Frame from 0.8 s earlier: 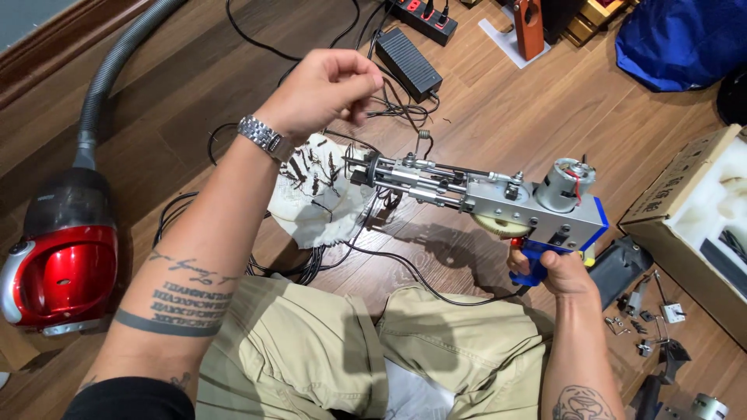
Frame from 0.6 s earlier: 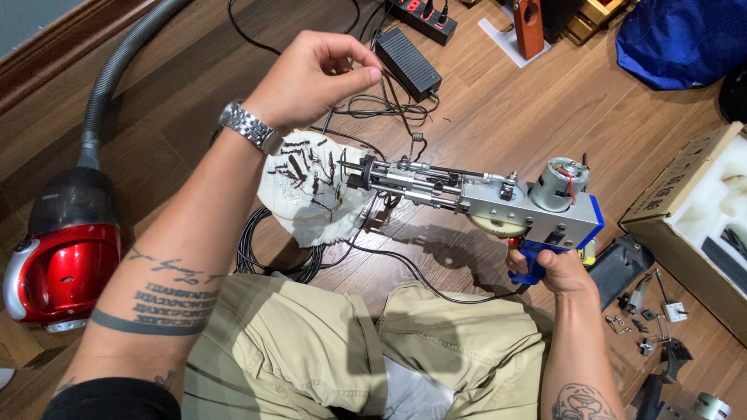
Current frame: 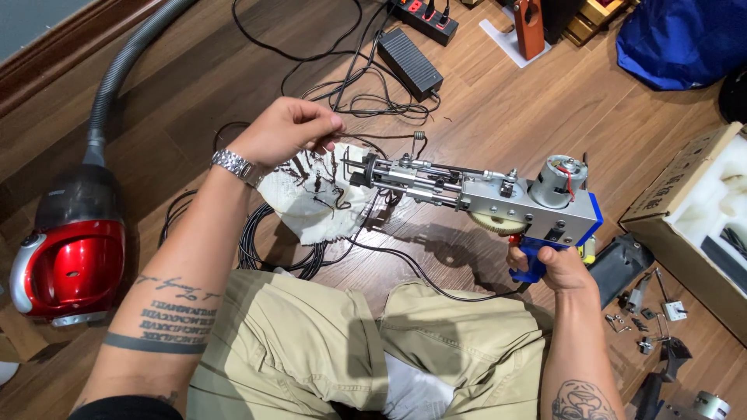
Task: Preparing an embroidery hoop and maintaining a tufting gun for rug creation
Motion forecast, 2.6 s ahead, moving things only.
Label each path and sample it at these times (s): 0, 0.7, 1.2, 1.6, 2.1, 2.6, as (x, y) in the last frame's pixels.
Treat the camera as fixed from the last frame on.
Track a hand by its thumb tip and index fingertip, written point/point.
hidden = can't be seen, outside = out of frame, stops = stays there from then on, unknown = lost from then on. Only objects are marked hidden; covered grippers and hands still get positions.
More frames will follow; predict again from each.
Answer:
silver tufting gun with blue handle: (493, 199) (499, 194) (467, 177) (449, 151) (490, 151) (500, 151)
left hand: (336, 123)/(341, 127) (357, 198)/(361, 161) (385, 190)/(377, 202) (396, 168)/(378, 191) (462, 159)/(442, 171) (481, 160)/(456, 163)
right hand: (544, 251)/(518, 228) (568, 230)/(532, 257) (522, 220)/(481, 233) (476, 233)/(480, 209) (577, 213)/(582, 205) (625, 231)/(624, 226)

